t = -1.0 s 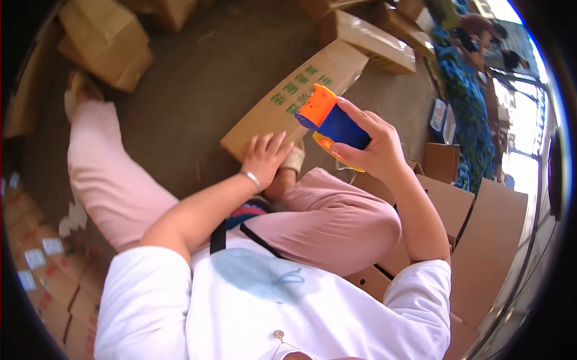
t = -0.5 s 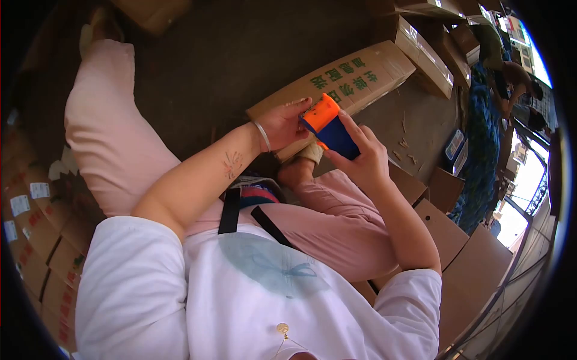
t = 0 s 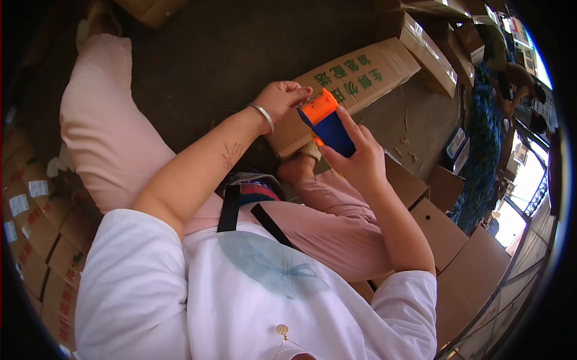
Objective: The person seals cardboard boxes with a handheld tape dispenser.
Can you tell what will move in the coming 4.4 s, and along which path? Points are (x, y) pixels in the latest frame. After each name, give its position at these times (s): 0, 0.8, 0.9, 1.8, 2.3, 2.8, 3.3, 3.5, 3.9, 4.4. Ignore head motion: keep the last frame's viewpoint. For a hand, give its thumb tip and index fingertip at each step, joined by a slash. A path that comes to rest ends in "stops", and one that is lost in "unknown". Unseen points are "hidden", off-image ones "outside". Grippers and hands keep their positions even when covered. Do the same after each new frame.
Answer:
blue and orange tape dispenser: (326, 123) (332, 150) (331, 150) (327, 145) (292, 94) (318, 129) (315, 130) (316, 133) (317, 134) (304, 105)
long cardboard box with green lettering: (341, 88) (341, 88) (341, 88) (347, 95) (345, 81) (344, 80) (342, 80) (341, 80) (336, 83) (337, 74)
left hand: (315, 85)/(308, 101) (270, 65)/(260, 72) (274, 81)/(267, 85) (307, 86)/(289, 94) (288, 135)/(267, 86) unknown
right hand: (324, 151)/(340, 107) (328, 173)/(341, 139) (327, 171)/(340, 138) (324, 167)/(337, 135) (287, 106)/(300, 74) (317, 153)/(326, 120) (312, 151)/(321, 119) (313, 153)/(321, 123) (314, 154)/(322, 124) (302, 129)/(313, 94)

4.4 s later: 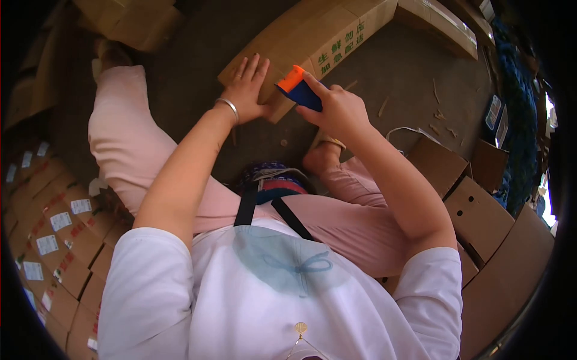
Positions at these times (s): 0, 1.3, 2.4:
blue and orange tape dispenser: (300, 89) (286, 86) (403, 119)
long cardboard box with green lettering: (307, 45) (277, 22) (329, 23)
left hand: (269, 107)/(266, 60) (258, 70)/(223, 26) (269, 96)/(271, 56)
right hand: (303, 114)/(307, 76) (288, 106)/(293, 77) (399, 125)/(405, 97)

